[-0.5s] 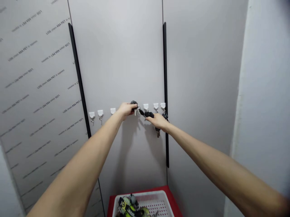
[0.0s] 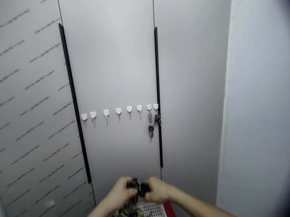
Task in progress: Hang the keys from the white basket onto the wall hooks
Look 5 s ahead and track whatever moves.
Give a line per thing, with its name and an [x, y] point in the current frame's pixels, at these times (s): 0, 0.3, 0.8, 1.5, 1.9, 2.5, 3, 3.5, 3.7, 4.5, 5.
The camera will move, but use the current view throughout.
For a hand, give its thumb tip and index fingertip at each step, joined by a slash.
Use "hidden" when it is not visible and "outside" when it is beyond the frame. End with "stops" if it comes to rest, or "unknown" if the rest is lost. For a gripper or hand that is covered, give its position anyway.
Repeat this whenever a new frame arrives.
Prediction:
keychain with neon green tag and black strap: [121, 213] [121, 213] [121, 213] [121, 213] [121, 213] [121, 213] [121, 213] [121, 213] outside [120, 213] [102, 186]
round-headed keys on silver clip: [151, 127] [151, 127] [153, 122] [147, 109] [140, 161] outside hidden hidden hidden hidden hidden
bunch of small black and silver keys: [158, 119] [158, 119] [162, 114] [158, 109] [155, 108] [148, 203] hidden hidden hidden hidden hidden
left hand: [137, 193]/[138, 191] [137, 186]/[137, 175] [153, 125]/[152, 126] [147, 109]/[147, 111] [142, 159]/[140, 162] outside/[138, 214] [113, 140]/[117, 158] [118, 171]/[119, 186] [114, 216]/[115, 206] [123, 188]/[125, 183] [104, 161]/[107, 157]
right hand: [147, 200]/[147, 201] [154, 151]/[152, 146] [161, 115]/[160, 114] [161, 102]/[158, 104] [160, 99]/[157, 100] [151, 184]/[147, 187] [134, 138]/[132, 156] [122, 169]/[127, 185] outside/[126, 212] [124, 180]/[125, 176] [107, 148]/[113, 141]

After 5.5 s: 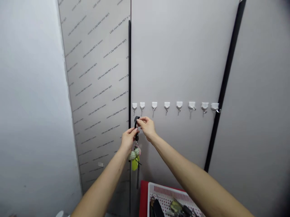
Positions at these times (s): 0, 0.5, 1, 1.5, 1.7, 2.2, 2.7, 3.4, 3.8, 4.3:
keychain with neon green tag and black strap: [135, 151] [133, 139] [137, 139] [133, 141] [134, 138] [136, 140] [132, 139] stops
left hand: [138, 129]/[139, 128] [136, 118]/[136, 121] [138, 119]/[138, 120] [137, 121]/[135, 126] [136, 119]/[135, 124] [136, 131]/[134, 127] outside/[171, 206] outside [174, 204]/[177, 213] [170, 197]/[172, 200]
right hand: [137, 120]/[139, 121] [132, 114]/[134, 113] [134, 115]/[135, 110] [134, 117]/[135, 114] [134, 115]/[135, 111] [139, 127]/[138, 126] [179, 212]/[175, 202] outside/[184, 213] outside [183, 196]/[178, 195]

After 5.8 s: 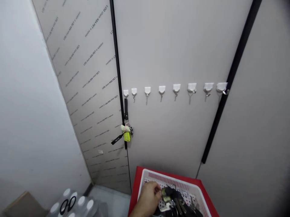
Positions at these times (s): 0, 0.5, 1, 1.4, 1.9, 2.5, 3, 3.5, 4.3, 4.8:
round-headed keys on silver clip: hidden hidden hidden hidden hidden [181, 196] [143, 134] [133, 109] [135, 113] [135, 113]
left hand: [159, 194]/[162, 194] [158, 191]/[160, 189] [156, 187]/[156, 181] [161, 195]/[162, 188] [161, 194]/[166, 193] [173, 188]/[176, 182] [144, 126]/[148, 129] [135, 100]/[138, 103] [166, 207]/[167, 191] [166, 201]/[168, 191]

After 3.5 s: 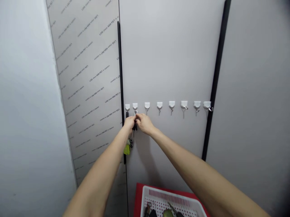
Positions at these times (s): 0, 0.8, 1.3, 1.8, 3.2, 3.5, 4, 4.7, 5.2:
key bunch with olive fob: [168, 213] outside outside [166, 201] [175, 204] [170, 192] [156, 200] [146, 122] [148, 125]
left hand: [137, 115]/[139, 118] outside/[171, 211] outside/[172, 211] [171, 197]/[168, 191] [171, 199]/[173, 195] [169, 194]/[167, 191] [161, 189]/[164, 179] [145, 111]/[145, 110] [148, 135]/[148, 132]
right hand: [138, 120]/[134, 116] outside/[176, 216] outside outside/[170, 204] [174, 196]/[174, 192] [175, 181]/[174, 178] [170, 186]/[161, 172] [151, 113]/[150, 114] [158, 132]/[156, 130]

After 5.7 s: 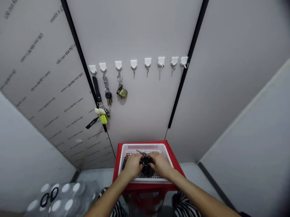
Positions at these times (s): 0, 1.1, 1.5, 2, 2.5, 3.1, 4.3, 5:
black fob with leather strap: [130, 169] [130, 169] [130, 169] [128, 154] [132, 153] [140, 144] [135, 99] [135, 99]
left hand: [141, 166]/[145, 161] [136, 158]/[141, 154] [131, 157]/[132, 159] [135, 142]/[134, 141] [137, 140]/[138, 138] [129, 119]/[138, 126] [141, 122]/[141, 117] [135, 157]/[139, 153]
right hand: [151, 166]/[146, 160] [143, 157]/[138, 150] [146, 161]/[141, 160] [140, 151]/[136, 143] [139, 152]/[134, 140] [140, 137]/[138, 136] [139, 105]/[139, 102] [149, 156]/[146, 157]

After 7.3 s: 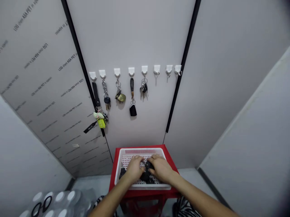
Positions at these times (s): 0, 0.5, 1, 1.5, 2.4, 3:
black-headed car keys: [149, 165] [145, 160] [143, 150] [143, 155] [155, 96] [157, 76]
left hand: [143, 166]/[144, 159] [142, 162]/[142, 163] [140, 146]/[139, 154] [142, 145]/[139, 152] [155, 108]/[154, 101] [157, 89]/[156, 82]
right hand: [150, 169]/[147, 161] [148, 164]/[145, 162] [146, 152]/[144, 149] [148, 153]/[142, 151] [157, 91]/[157, 92] [159, 74]/[157, 74]

